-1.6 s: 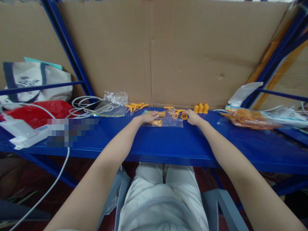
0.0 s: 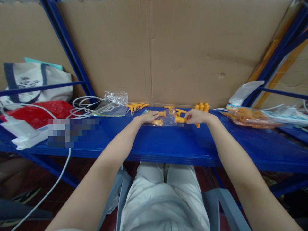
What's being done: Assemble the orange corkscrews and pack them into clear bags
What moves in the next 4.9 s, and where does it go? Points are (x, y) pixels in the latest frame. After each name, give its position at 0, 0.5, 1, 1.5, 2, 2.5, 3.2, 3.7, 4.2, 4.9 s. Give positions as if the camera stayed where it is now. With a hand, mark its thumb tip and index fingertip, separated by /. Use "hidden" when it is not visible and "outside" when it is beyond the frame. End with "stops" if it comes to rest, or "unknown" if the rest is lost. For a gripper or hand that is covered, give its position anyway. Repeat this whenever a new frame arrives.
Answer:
orange corkscrew: (184, 121) (179, 119) (173, 114) (172, 113) (174, 115) (176, 116) (175, 117) (168, 119) (167, 118) (165, 117)
left hand: (159, 115)/(159, 112) (159, 114)/(160, 113) (161, 111)/(158, 117) (159, 111)/(157, 115) (158, 110)/(157, 114) (158, 111)/(158, 114) (159, 113)/(161, 115) (159, 113)/(161, 113) (155, 109)/(156, 112) (156, 112)/(158, 110)
right hand: (188, 122)/(185, 123) (183, 120)/(181, 121) (176, 116)/(175, 116) (176, 115)/(177, 117) (177, 116)/(178, 119) (180, 118)/(181, 119) (178, 118)/(179, 118) (174, 120)/(171, 120) unknown

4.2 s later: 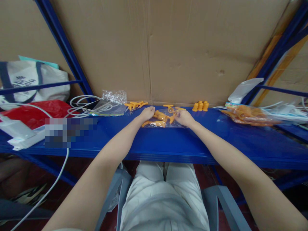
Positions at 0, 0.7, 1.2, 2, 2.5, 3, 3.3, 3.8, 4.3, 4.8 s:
orange corkscrew: (180, 110) (180, 110) (180, 110) (180, 110) (180, 110) (180, 110) (177, 112) (181, 116) (177, 116) (173, 117)
left hand: (153, 108)/(155, 111) (154, 110)/(157, 109) (158, 111)/(160, 107) (159, 110)/(162, 107) (164, 112)/(165, 109) (161, 112)/(162, 108) (160, 111)/(160, 107) (160, 111)/(161, 107) (159, 110)/(160, 107) (157, 108)/(156, 104)

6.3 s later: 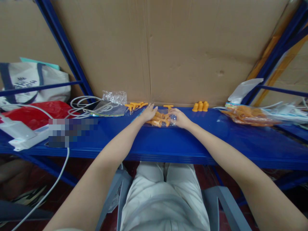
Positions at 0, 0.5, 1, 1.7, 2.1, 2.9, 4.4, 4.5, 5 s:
orange corkscrew: (169, 108) (169, 108) (169, 108) (169, 108) (169, 108) (171, 108) (190, 114) (192, 114) (189, 115)
left hand: (156, 107)/(154, 104) (150, 103)/(149, 108) (150, 107)/(151, 108) (156, 112)/(157, 109) (157, 112)/(158, 109) (157, 112)/(159, 109) (157, 111)/(158, 109) stops
right hand: (168, 119)/(166, 117) (167, 121)/(172, 125) (169, 121)/(166, 122) (180, 111)/(177, 108) (176, 109)/(171, 108) (173, 112)/(169, 109) (187, 115)/(191, 115) (192, 117)/(195, 115) (195, 117)/(194, 117)

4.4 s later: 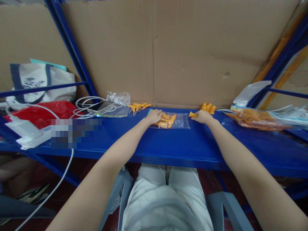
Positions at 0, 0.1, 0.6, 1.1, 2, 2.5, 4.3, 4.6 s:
orange corkscrew: (194, 116) (196, 116) (193, 117) (182, 119) (172, 119) (172, 119) (169, 120) (169, 120)
left hand: (160, 112)/(161, 110) (161, 112)/(161, 110) (161, 110)/(162, 111) (159, 106)/(155, 102) (164, 109)/(158, 103) (166, 109)/(159, 104) (159, 101)/(158, 109) (168, 113)/(166, 114)
right hand: (191, 117)/(194, 116) (195, 118)/(198, 117) (199, 119)/(199, 119) (185, 121)/(187, 121) (173, 120)/(174, 119) (175, 118)/(174, 118) (172, 118)/(173, 122) (173, 118)/(172, 121)

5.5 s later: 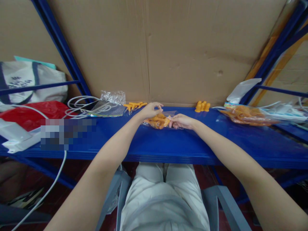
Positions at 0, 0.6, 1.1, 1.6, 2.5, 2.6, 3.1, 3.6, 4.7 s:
clear plastic bag with orange parts: (160, 121) (160, 120) (160, 120) (162, 121) (165, 121) (166, 120) (172, 125) (171, 125) (170, 128)
left hand: (162, 110)/(162, 112) (149, 107)/(145, 109) (148, 107)/(146, 110) (150, 108)/(147, 112) (158, 112)/(159, 111) (160, 113)/(159, 115) (165, 108)/(165, 115) (164, 112)/(164, 113) (161, 113)/(160, 113)
right hand: (165, 119)/(169, 126) (164, 120)/(171, 126) (165, 121)/(169, 126) (171, 120)/(174, 124) (174, 114)/(176, 117) (177, 112)/(178, 115) (186, 109)/(185, 109) (180, 114)/(185, 115) (178, 114)/(177, 113)

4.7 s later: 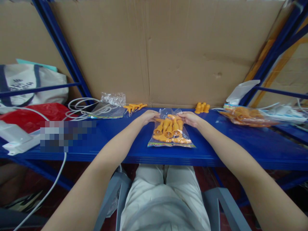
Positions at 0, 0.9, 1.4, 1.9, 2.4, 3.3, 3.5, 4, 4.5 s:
left hand: (161, 115)/(160, 115) (157, 114)/(156, 113) (161, 115)/(158, 115) (160, 116)/(156, 114) (160, 116)/(155, 114) (159, 116)/(156, 114) (158, 117)/(156, 114) (155, 117)/(156, 116) (151, 116)/(157, 117)

